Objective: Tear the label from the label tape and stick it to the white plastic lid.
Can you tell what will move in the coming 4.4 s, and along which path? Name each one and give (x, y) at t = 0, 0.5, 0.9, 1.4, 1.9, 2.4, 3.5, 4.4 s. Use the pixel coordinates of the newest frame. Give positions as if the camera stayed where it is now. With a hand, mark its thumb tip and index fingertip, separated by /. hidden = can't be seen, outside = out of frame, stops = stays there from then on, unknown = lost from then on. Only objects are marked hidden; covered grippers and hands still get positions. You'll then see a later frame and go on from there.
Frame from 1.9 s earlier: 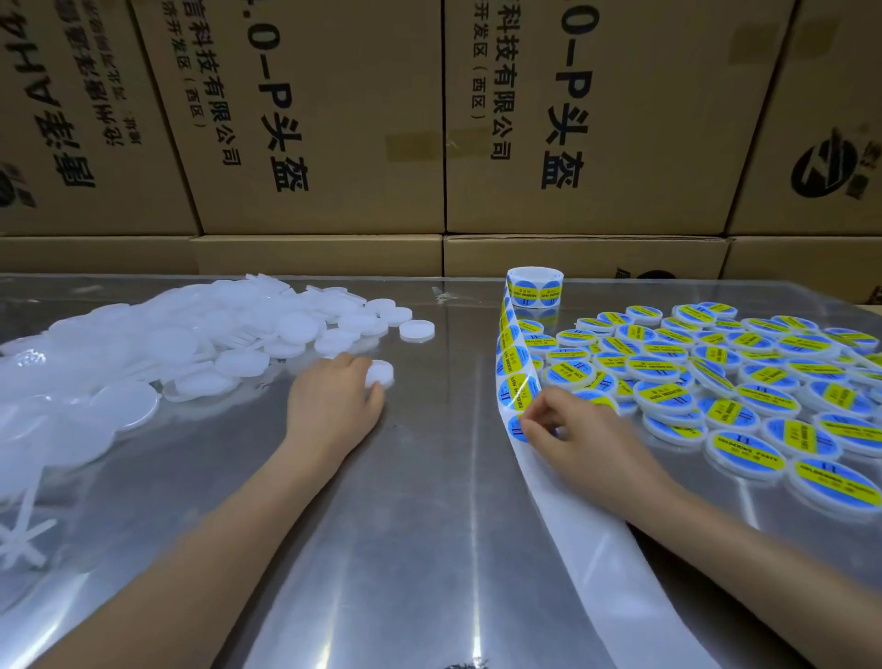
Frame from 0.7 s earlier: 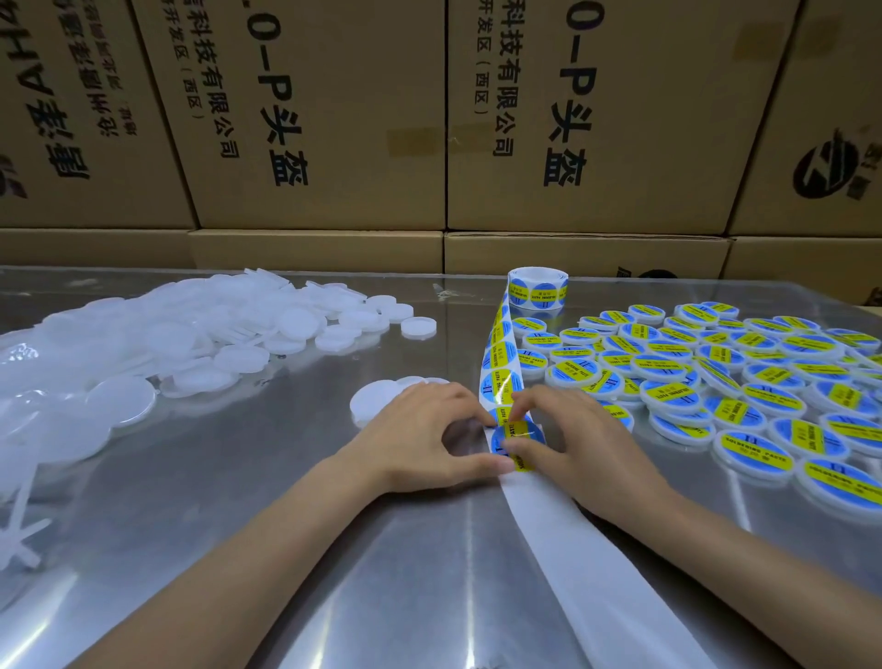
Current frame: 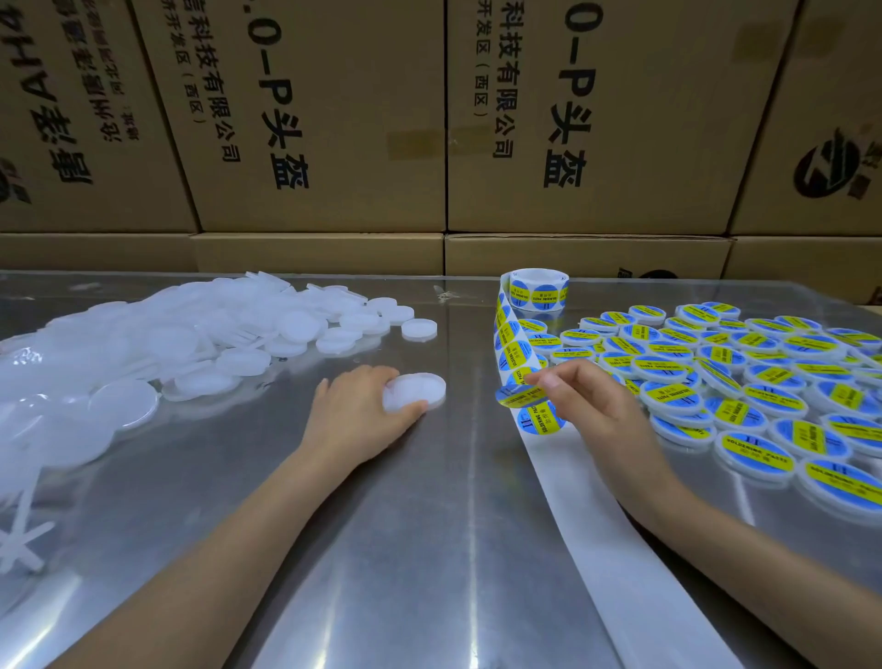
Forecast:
white plastic lid: (415, 392) (458, 376) (498, 406) (515, 407) (516, 407) (513, 403) (510, 435) (612, 390)
round blue and yellow label: (522, 395) (524, 388) (515, 398) (515, 404) (516, 405) (513, 401) (510, 433) (612, 389)
left hand: (426, 397)/(401, 392) (460, 359)/(470, 363) (491, 374)/(513, 363) (487, 373)/(520, 364) (514, 397)/(524, 362) (514, 398)/(522, 357) (501, 363)/(532, 399) (451, 408)/(439, 398)
right hand: (534, 376)/(528, 391) (544, 381)/(529, 383) (535, 388)/(515, 383) (534, 393)/(514, 380) (526, 394)/(523, 399) (521, 390)/(572, 317) (489, 413)/(522, 454) (616, 361)/(647, 341)

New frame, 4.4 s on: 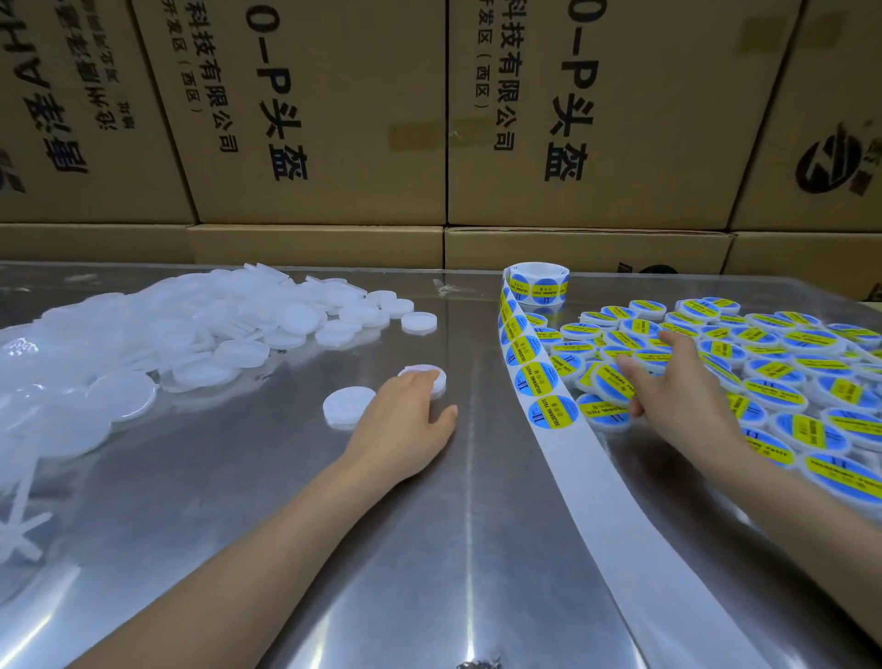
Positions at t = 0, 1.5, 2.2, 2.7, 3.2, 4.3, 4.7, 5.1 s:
roll of label tape with trailing backing strip: (536, 381) (511, 389) (512, 388) (527, 359) stops
white plastic lid: (423, 379) hidden hidden (440, 428) (490, 404) (516, 404) (519, 400) (539, 408)
round blue and yellow label: (553, 412) (529, 444) (533, 457) (541, 382) (520, 396) (520, 403) (520, 399) (539, 405)
left hand: (451, 401)/(440, 391) (531, 458)/(517, 416) (537, 463)/(524, 427) (481, 439)/(428, 388) (503, 436)/(492, 341) (538, 439)/(518, 328) (543, 432)/(514, 328) (550, 446)/(530, 339)
right hand: (617, 354)/(649, 335) (514, 442)/(515, 415) (508, 443)/(530, 436) (553, 360)/(545, 379) (541, 387)/(521, 388) (537, 387)/(522, 387) (528, 379)/(535, 379) (496, 407)/(514, 408)

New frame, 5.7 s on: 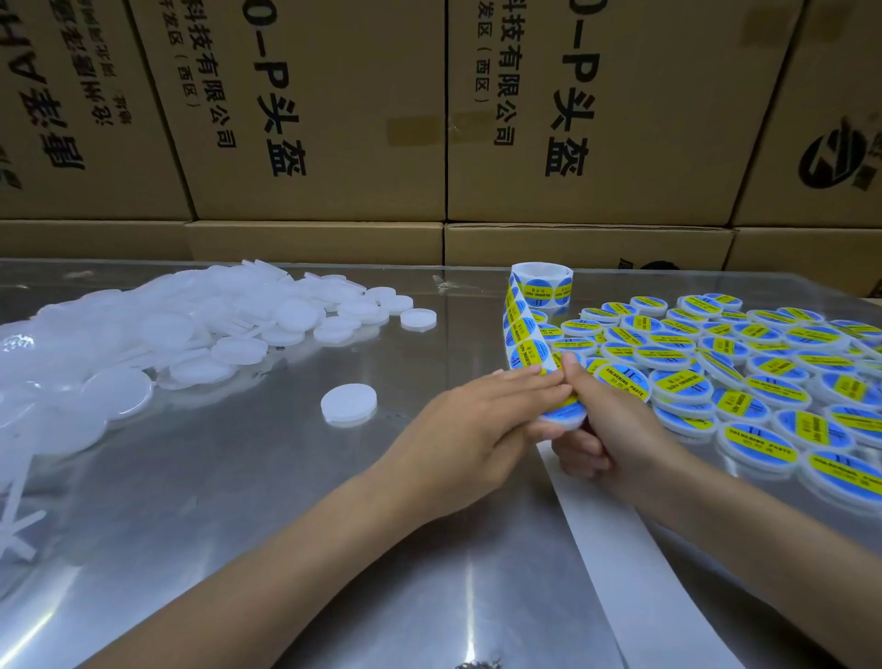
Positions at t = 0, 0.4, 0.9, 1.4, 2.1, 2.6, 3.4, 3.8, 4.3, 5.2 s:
roll of label tape with trailing backing strip: (529, 357) (529, 357) (533, 389) (519, 384) (515, 384) (509, 383) (509, 386) (503, 383) (506, 391) (507, 357)
white plastic lid: (560, 407) (546, 389) (603, 377) (627, 374) (633, 392) stops
white plastic lid: (349, 403) (349, 403) (349, 403) (349, 403) (349, 403) (349, 403) (349, 403) (349, 403) (349, 403) (476, 422)
round blue and yellow label: (560, 406) (546, 386) (603, 375) (627, 372) (633, 390) stops
round blue and yellow label: (552, 424) (552, 424) (552, 424) (552, 424) (552, 424) (523, 449) (521, 446) (520, 441) (539, 456) (525, 377)
left hand: (548, 418)/(564, 376) (523, 415)/(550, 406) (562, 476)/(543, 450) (558, 470)/(538, 477) (542, 477)/(519, 417) (535, 468)/(520, 411) (513, 436)/(504, 423) (510, 427)/(499, 433) (538, 475)/(538, 429) (503, 437)/(506, 375)
right hand: (558, 346)/(559, 418) (552, 349)/(556, 392) (597, 367)/(587, 368) (604, 359)/(601, 384) (515, 454)/(500, 395) (509, 450)/(498, 385) (518, 421)/(527, 414) (515, 420)/(514, 404) (544, 371)/(534, 424) (546, 370)/(535, 363)

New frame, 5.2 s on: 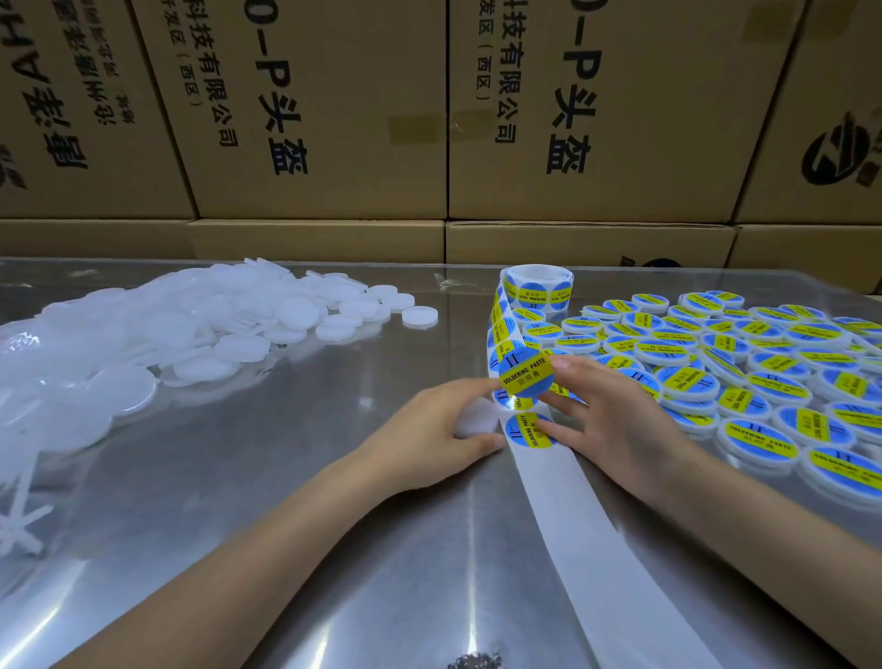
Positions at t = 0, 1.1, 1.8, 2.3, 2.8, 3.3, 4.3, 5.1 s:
white plastic lid: (477, 418) (517, 398) (520, 401) (516, 403) (529, 404) (540, 392) (623, 372) (639, 391)
round blue and yellow label: (525, 372) (518, 394) (524, 398) (516, 400) (530, 402) (541, 389) (623, 369) (639, 390)
left hand: (504, 434)/(506, 372) (545, 436)/(520, 313) (555, 440)/(516, 314) (556, 438)/(515, 309) (564, 439)/(534, 326) (529, 404)/(551, 380) (315, 349)/(281, 341) (449, 393)/(440, 365)
right hand: (547, 367)/(536, 360) (538, 374)/(514, 381) (534, 377)/(518, 385) (516, 380)/(512, 321) (529, 356)/(551, 419) (542, 358)/(548, 402) (581, 364)/(597, 341) (545, 401)/(538, 398)

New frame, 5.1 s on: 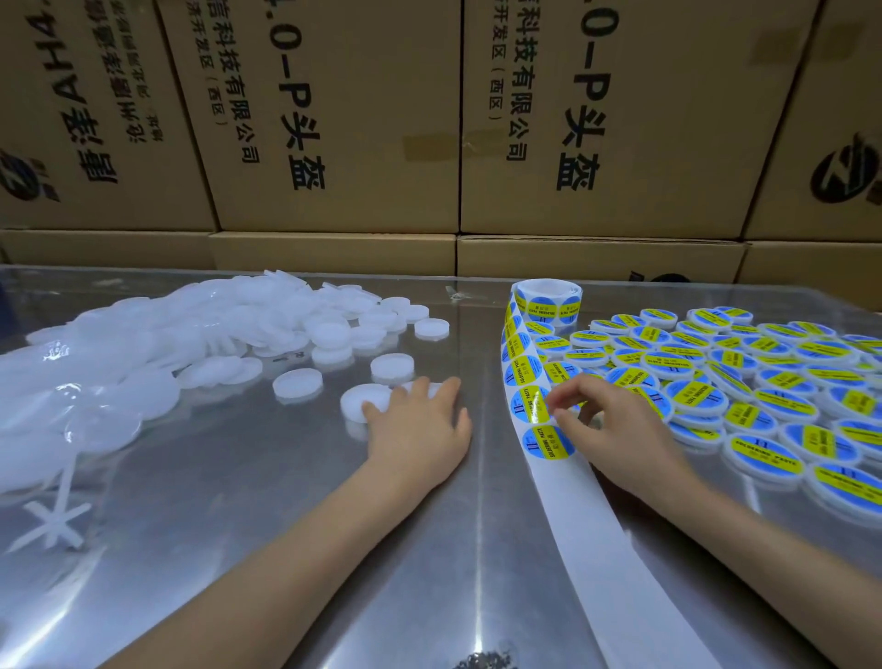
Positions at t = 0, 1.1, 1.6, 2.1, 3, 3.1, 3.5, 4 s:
roll of label tape with trailing backing strip: (526, 386) (514, 391) (511, 390) (509, 391) (513, 359) stops
white plastic lid: (433, 395) (438, 399) (438, 399) (438, 399) (492, 395) (504, 404) (519, 412) (525, 413)
round blue and yellow label: (549, 441) (540, 435) (538, 458) (541, 450) (533, 400) (531, 405) stops
left hand: (460, 404)/(452, 376) (541, 447)/(521, 420) (539, 454)/(527, 421) (540, 452)/(524, 429) (479, 359)/(509, 381) (488, 367)/(522, 387) (498, 368)/(533, 385) (503, 369)/(539, 386)
right hand: (553, 413)/(547, 410) (521, 438)/(523, 405) (517, 431)/(510, 407) (518, 415)/(536, 429) (545, 388)/(520, 394) (544, 390)/(521, 397) (539, 396)/(514, 401) (539, 396)/(517, 401)

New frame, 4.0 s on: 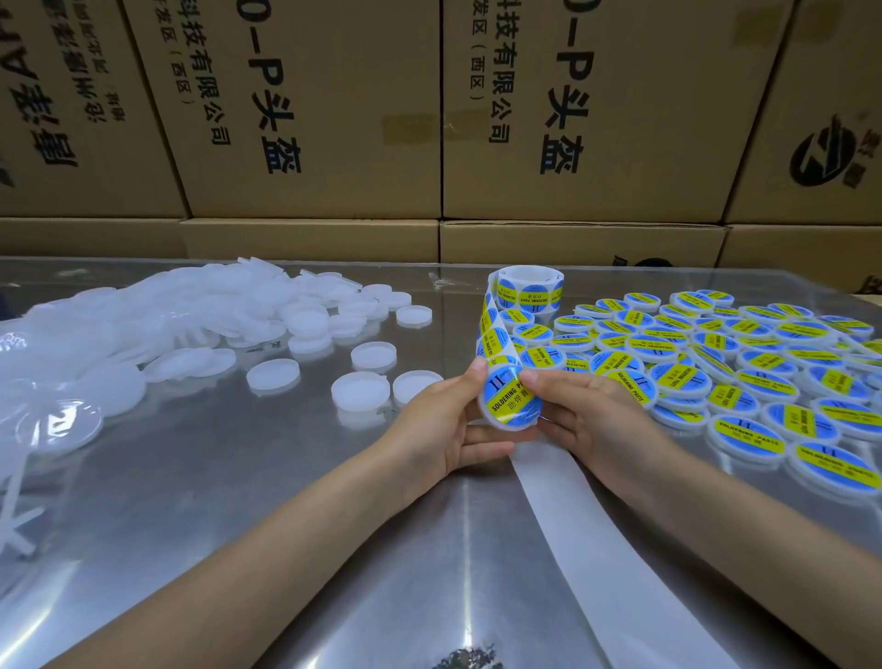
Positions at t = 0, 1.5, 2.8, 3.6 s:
white plastic lid: (509, 399) (534, 392) (514, 387) (564, 380)
round blue and yellow label: (511, 396) (535, 389) (516, 386) (564, 376)
left hand: (486, 354)/(523, 371) (496, 334)/(563, 395) (470, 337)/(518, 406) (444, 339)/(472, 356)
right hand: (523, 382)/(501, 387) (506, 366)/(508, 387) (494, 406)/(507, 349) (561, 375)/(566, 345)

